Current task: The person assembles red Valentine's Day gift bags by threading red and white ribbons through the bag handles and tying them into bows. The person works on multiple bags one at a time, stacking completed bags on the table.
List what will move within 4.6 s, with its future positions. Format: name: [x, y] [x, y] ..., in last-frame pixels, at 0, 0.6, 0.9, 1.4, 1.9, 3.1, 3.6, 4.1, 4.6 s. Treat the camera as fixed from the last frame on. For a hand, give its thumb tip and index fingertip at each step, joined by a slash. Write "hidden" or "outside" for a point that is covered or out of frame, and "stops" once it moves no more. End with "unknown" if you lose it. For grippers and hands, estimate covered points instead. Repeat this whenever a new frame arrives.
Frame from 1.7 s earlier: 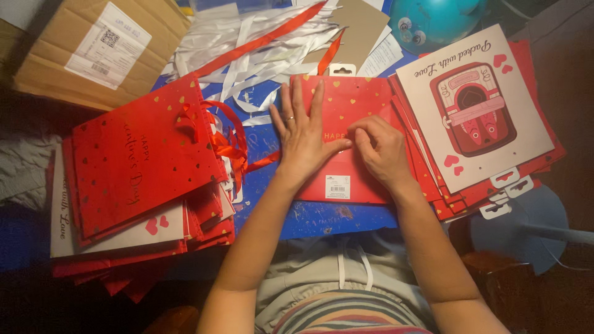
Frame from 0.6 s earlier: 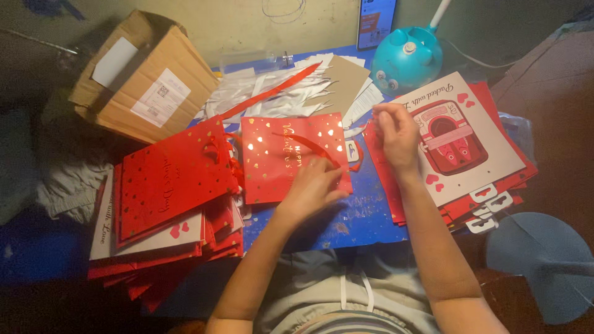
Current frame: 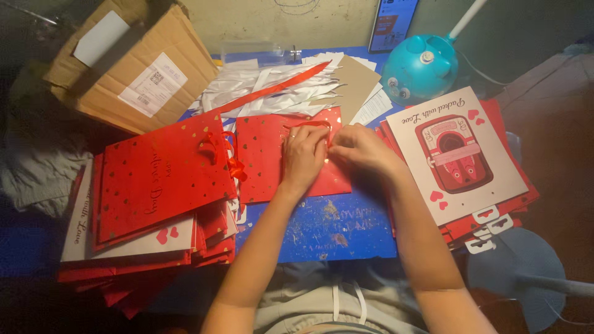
red satin ribbon: [314, 124] [325, 113] [328, 111] [329, 115] [300, 139] [276, 148] [295, 165] [310, 160] [315, 156]
left hand: [324, 140]/[327, 132] [343, 168]/[331, 156] [337, 156]/[329, 155] [330, 142]/[321, 145] [282, 120]/[281, 117] [232, 113]/[224, 101] [284, 120]/[287, 120] [304, 138]/[309, 131] [327, 141]/[322, 134]
right hand: [331, 152]/[335, 148] [338, 135]/[343, 134] [339, 129]/[341, 131] [339, 127]/[340, 131] [328, 153]/[329, 148] [326, 153]/[328, 152] [345, 131]/[345, 125] [353, 130]/[350, 128] [350, 136]/[346, 138]

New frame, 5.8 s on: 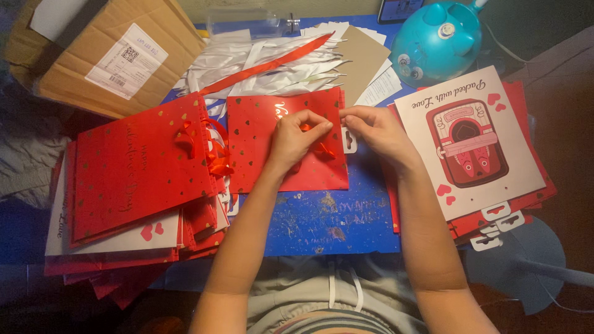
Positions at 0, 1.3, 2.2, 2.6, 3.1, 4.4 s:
red satin ribbon: [316, 146] [316, 138] [316, 139] [316, 135] [315, 131] [326, 148]
left hand: [329, 124]/[326, 126] [318, 118]/[323, 115] [315, 118]/[315, 105] [322, 144]/[313, 116] [299, 106]/[299, 91] [320, 120]/[329, 113]
right hand: [348, 121]/[338, 115] [337, 124]/[335, 114] [336, 125]/[334, 120] [338, 124]/[343, 119] [340, 114]/[342, 108] [345, 114]/[344, 108]

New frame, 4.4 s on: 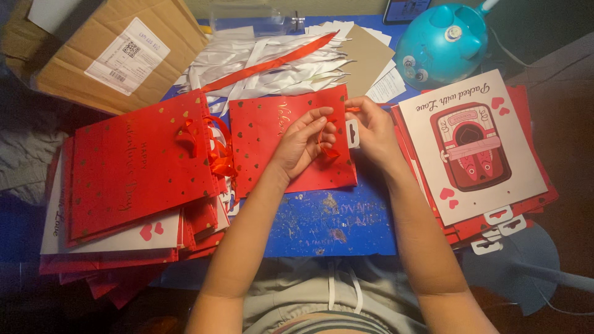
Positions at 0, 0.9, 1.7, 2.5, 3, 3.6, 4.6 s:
small red gift bag with gold hearts: [292, 142] [293, 133] [305, 114] [335, 141] [322, 137] [310, 150] [303, 151]
red satin ribbon: [327, 148] [336, 132] [340, 177] hidden hidden hidden hidden
red satin ribbon: [271, 64] [271, 64] [271, 64] [271, 64] [271, 64] [270, 65] [528, 123]
left hand: [322, 119]/[330, 112] [360, 155]/[332, 103] [329, 137]/[338, 112] [372, 172]/[380, 151] [347, 138]/[345, 136] [352, 131]/[350, 126] [345, 135]/[340, 116]
right hand: [347, 114]/[345, 108] [380, 96]/[373, 98] [337, 156]/[343, 154] [365, 158]/[378, 130] [386, 128]/[393, 102] [332, 31]/[332, 11] [579, 66]/[556, 68]

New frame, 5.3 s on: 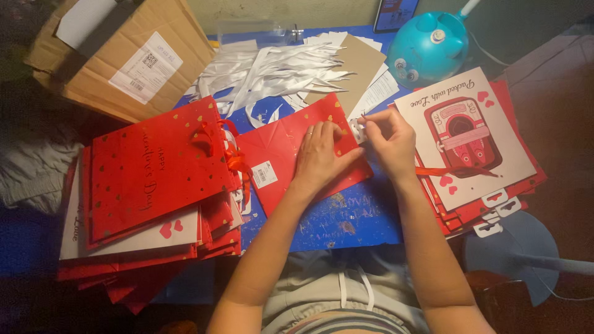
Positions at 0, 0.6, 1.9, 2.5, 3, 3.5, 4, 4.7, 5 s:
small red gift bag with gold hearts: [303, 156] [297, 162] [294, 165] [296, 165] [301, 171] stops
red satin ribbon: [427, 171] [426, 181] [425, 181] [424, 180] [404, 174] [337, 151] [337, 155] [345, 165] [341, 163]
left hand: [357, 153]/[337, 136] [339, 156]/[338, 145] [339, 179]/[333, 166] [341, 168]/[335, 165] [341, 173]/[339, 163] [333, 148]/[331, 139] [348, 174]/[342, 164] [344, 172]/[337, 168] [330, 155]/[322, 153]
right hand: [367, 122]/[365, 122] [351, 161]/[350, 160] [352, 167]/[359, 162] [352, 169]/[353, 162] [358, 173]/[359, 169] [357, 170]/[347, 160] [358, 176]/[357, 170] stops

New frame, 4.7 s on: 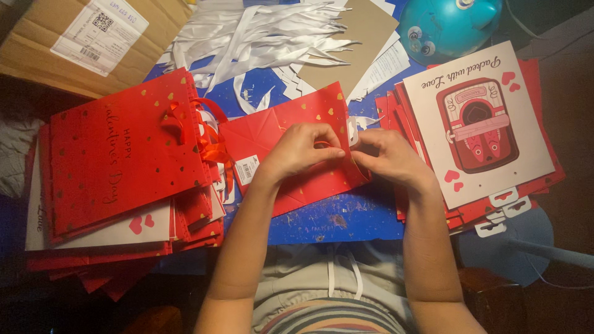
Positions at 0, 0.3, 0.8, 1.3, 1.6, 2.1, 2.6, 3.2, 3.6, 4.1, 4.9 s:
small red gift bag with gold hearts: [295, 150] [294, 151] [294, 150] [294, 149] [294, 148] [292, 147] [293, 142] [322, 131] [302, 180] stops
red satin ribbon: [342, 151] [338, 148] [336, 148] [329, 146] [331, 141] [320, 129] [332, 137] [332, 113] [324, 134] [333, 154] [323, 176]
left hand: [341, 155]/[334, 149] [327, 135]/[318, 132] [333, 145]/[324, 141] [337, 149]/[331, 145] [333, 142]/[326, 134] [309, 108]/[299, 109] [330, 123]/[330, 112] [298, 98]/[295, 86] [293, 96]/[275, 68] [345, 133]/[348, 108] [295, 164]/[316, 126]
right hand: [355, 157]/[352, 153] [354, 157]/[355, 154] [354, 156]/[356, 154] [355, 156]/[357, 153] [356, 156]/[354, 151] [353, 154]/[351, 147] [341, 136]/[338, 122] [402, 108]/[394, 122] [361, 129]/[357, 140] [342, 134]/[347, 123] [363, 114]/[362, 114]

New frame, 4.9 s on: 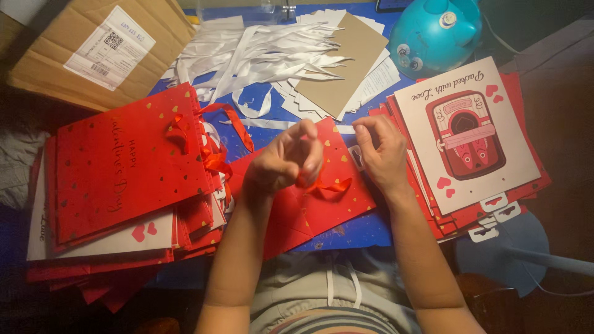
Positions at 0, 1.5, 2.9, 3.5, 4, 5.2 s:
small red gift bag with gold hearts: [299, 189] [296, 188] [317, 146] [307, 150] [306, 149] [312, 149]
red satin ribbon: [320, 184] [322, 183] [324, 152] [325, 161] [326, 159] [328, 148]
left hand: [293, 173]/[312, 136] [329, 153]/[323, 133] [309, 111]/[323, 124] [332, 122]/[324, 137] [334, 128]/[325, 148] [342, 151]/[329, 156]
right hand: [358, 125]/[357, 125] [337, 155]/[332, 144] [388, 121]/[387, 117] [369, 125]/[369, 119] [371, 127]/[363, 120] [358, 136]/[350, 150]

